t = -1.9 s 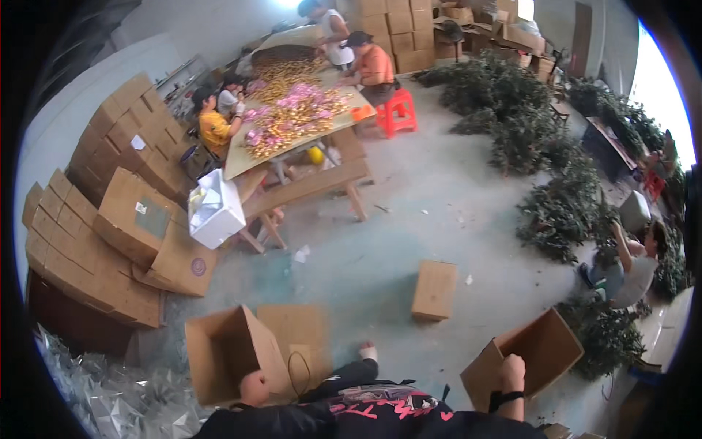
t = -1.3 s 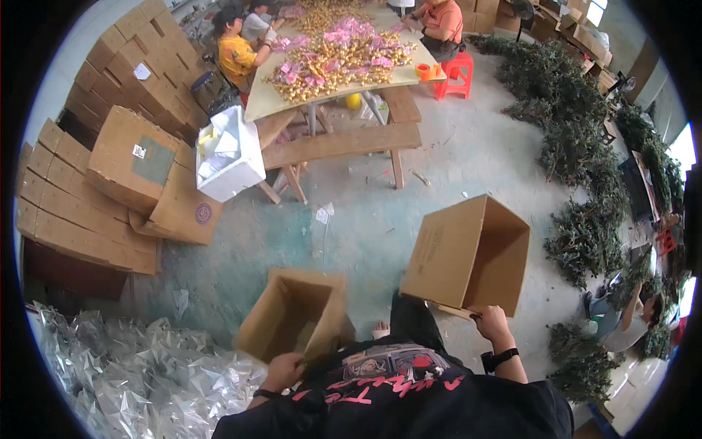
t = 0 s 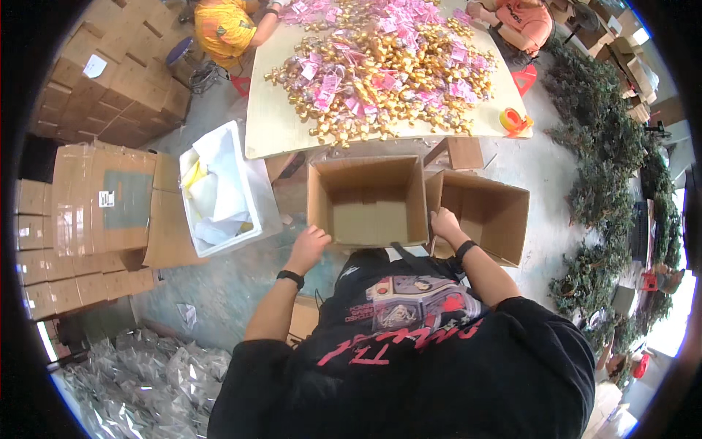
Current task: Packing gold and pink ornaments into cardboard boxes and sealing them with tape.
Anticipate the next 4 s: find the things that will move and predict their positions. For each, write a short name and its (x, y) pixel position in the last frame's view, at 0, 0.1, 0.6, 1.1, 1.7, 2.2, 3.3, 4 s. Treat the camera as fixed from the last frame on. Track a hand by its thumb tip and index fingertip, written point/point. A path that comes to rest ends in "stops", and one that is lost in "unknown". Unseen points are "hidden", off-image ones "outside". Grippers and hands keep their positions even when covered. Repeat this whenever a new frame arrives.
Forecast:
open cardboard box: (366, 202) (368, 203) (353, 182) (351, 169) stops
open cardboard box: (478, 217) (475, 216) (461, 187) (459, 180) (457, 172) stops
bunch of gold ornaments with pink tags: (327, 108) (327, 108) (327, 108) (333, 104) (308, 86) (316, 96) (282, 100) (241, 25)
left hand: (323, 245)/(325, 243) (329, 244)/(331, 243) (333, 229)/(333, 222) (335, 100)/(327, 83) (284, 72)/(282, 66) (296, 82)/(297, 71) (252, 71)/(251, 60) outside
right hand: (427, 211)/(434, 215) (429, 206)/(434, 210) (407, 183)/(419, 184) (412, 164)/(428, 168) (483, 123)/(485, 110) (655, 150)/(648, 142) (528, 65)/(507, 31) (346, 125)/(365, 96)

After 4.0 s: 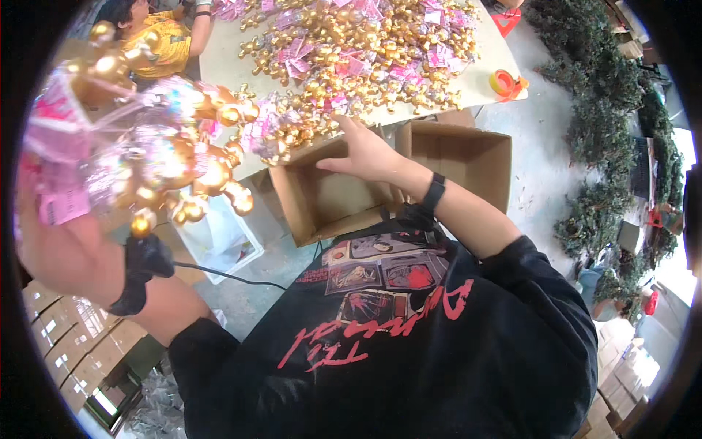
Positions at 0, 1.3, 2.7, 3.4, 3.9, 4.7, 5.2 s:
bunch of gold ornaments with pink tags: (137, 143) (344, 192) stops
right hand: (323, 166)/(337, 116) (440, 266)/(449, 259) (525, 288)/(524, 280) (540, 246)/(544, 217) (502, 303)/(498, 298) (516, 297)/(516, 287) (518, 281)/(518, 276)

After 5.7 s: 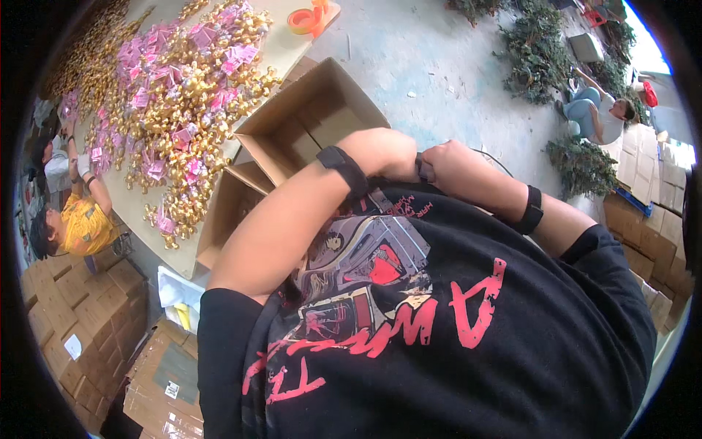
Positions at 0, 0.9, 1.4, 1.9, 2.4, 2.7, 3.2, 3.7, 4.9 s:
left hand: (406, 177)/(395, 170) (411, 169)/(415, 165) (431, 184)/(434, 174) (255, 174)/(256, 167) (123, 351)/(121, 343) (147, 392)/(143, 384) (195, 423)/(188, 414) (253, 409)/(243, 399) (306, 315)/(302, 296)
right hand: (432, 172)/(434, 169) (442, 184)/(437, 178) (432, 175)/(438, 168) (408, 117)/(401, 111) (267, 309)/(226, 295) (261, 347)/(215, 316) (320, 364)/(318, 349) (204, 347)/(229, 336) (293, 307)/(279, 301)

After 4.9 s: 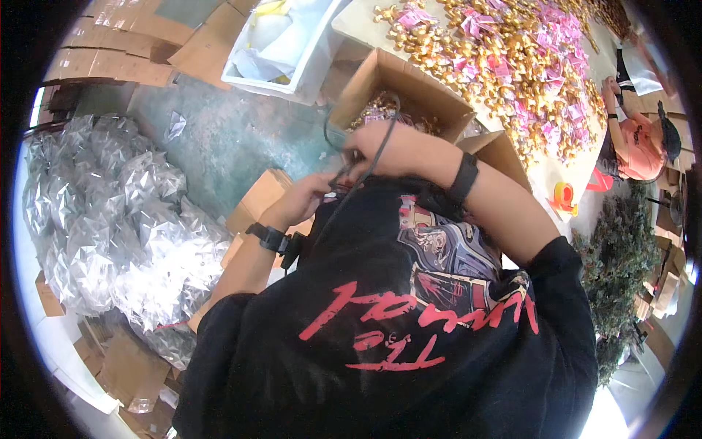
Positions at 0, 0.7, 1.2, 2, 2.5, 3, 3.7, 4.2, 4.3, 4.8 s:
left hand: (329, 184)/(350, 179) (356, 200)/(365, 186) (353, 183)/(360, 170) (347, 186)/(357, 176) (349, 173)/(358, 157) (349, 173)/(352, 166) (336, 184)/(340, 187) (332, 186)/(336, 186) (334, 185)/(338, 184) (353, 177)/(358, 173)
right hand: (359, 179)/(359, 160) (366, 193)/(365, 189) (354, 183)/(335, 168) (352, 191)/(354, 183) (362, 193)/(325, 154) (348, 182)/(340, 169) (348, 184)/(350, 177) (342, 194)/(341, 185) (316, 190)/(315, 181) (310, 186)/(310, 175)

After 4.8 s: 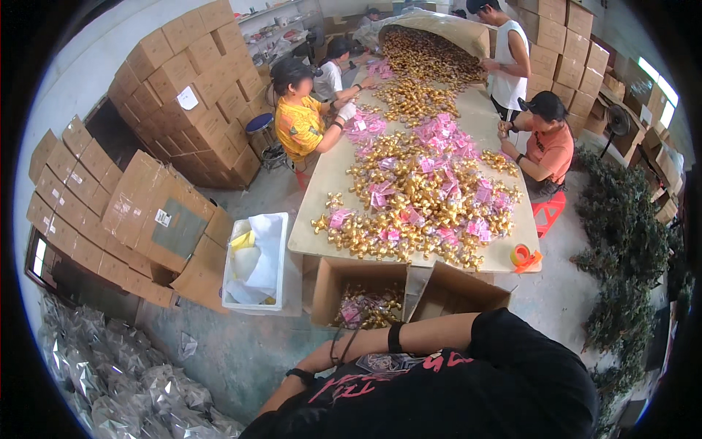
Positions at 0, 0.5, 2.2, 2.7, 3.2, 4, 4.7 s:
bunch of gold ornaments with pink tags: (343, 226) (343, 226) (343, 226) (343, 226) (344, 220) (320, 202) (347, 292)
bunch of gold ornaments with pink tags: hidden hidden (381, 195) (381, 195) (381, 195) (386, 186) (383, 304)
left hand: (344, 356)/(347, 351) (351, 352)/(354, 344) (110, 259)/(112, 236) unknown
right hand: (311, 369)/(309, 364) (330, 369)/(326, 362) (648, 220)/(642, 213) unknown

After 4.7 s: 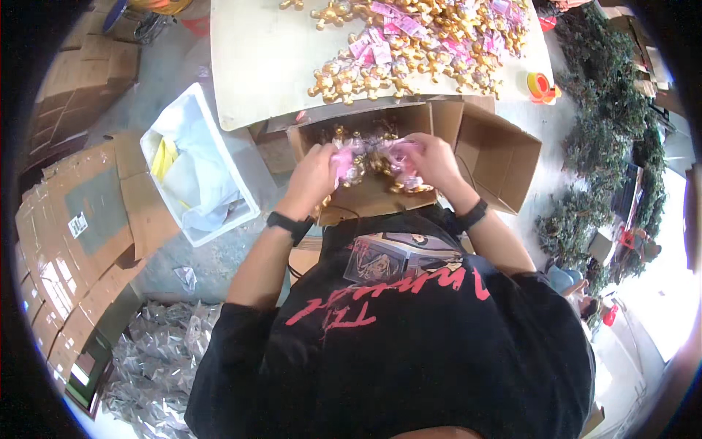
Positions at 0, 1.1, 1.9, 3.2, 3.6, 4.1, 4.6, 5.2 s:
bunch of gold ornaments with pink tags: (347, 162) (361, 152) stops
bunch of gold ornaments with pink tags: (399, 162) (390, 148) stops
bunch of gold ornaments with pink tags: (360, 64) (367, 69) outside (450, 140) (450, 140) (450, 140) (450, 140) hidden
bunch of gold ornaments with pink tags: (404, 31) (398, 14) outside (471, 144) (471, 144) (471, 144) (471, 144) hidden
bunch of gold ornaments with pink tags: hidden hidden hidden outside outside outside (564, 83) (485, 145)
bunch of gold ornaments with pink tags: hidden hidden hidden (526, 17) (494, 1) (522, 0) (603, 124) (516, 169)
left hand: (336, 161)/(335, 152) (379, 58)/(366, 48) outside (470, 53)/(461, 52) outside outside (558, 51)/(557, 43) (473, 154)/(468, 147)
right hand: (406, 152)/(406, 145) (380, 27)/(375, 10) outside (529, 112)/(525, 109) (491, 1)/outside outside (602, 115)/(601, 110) (510, 170)/(512, 167)

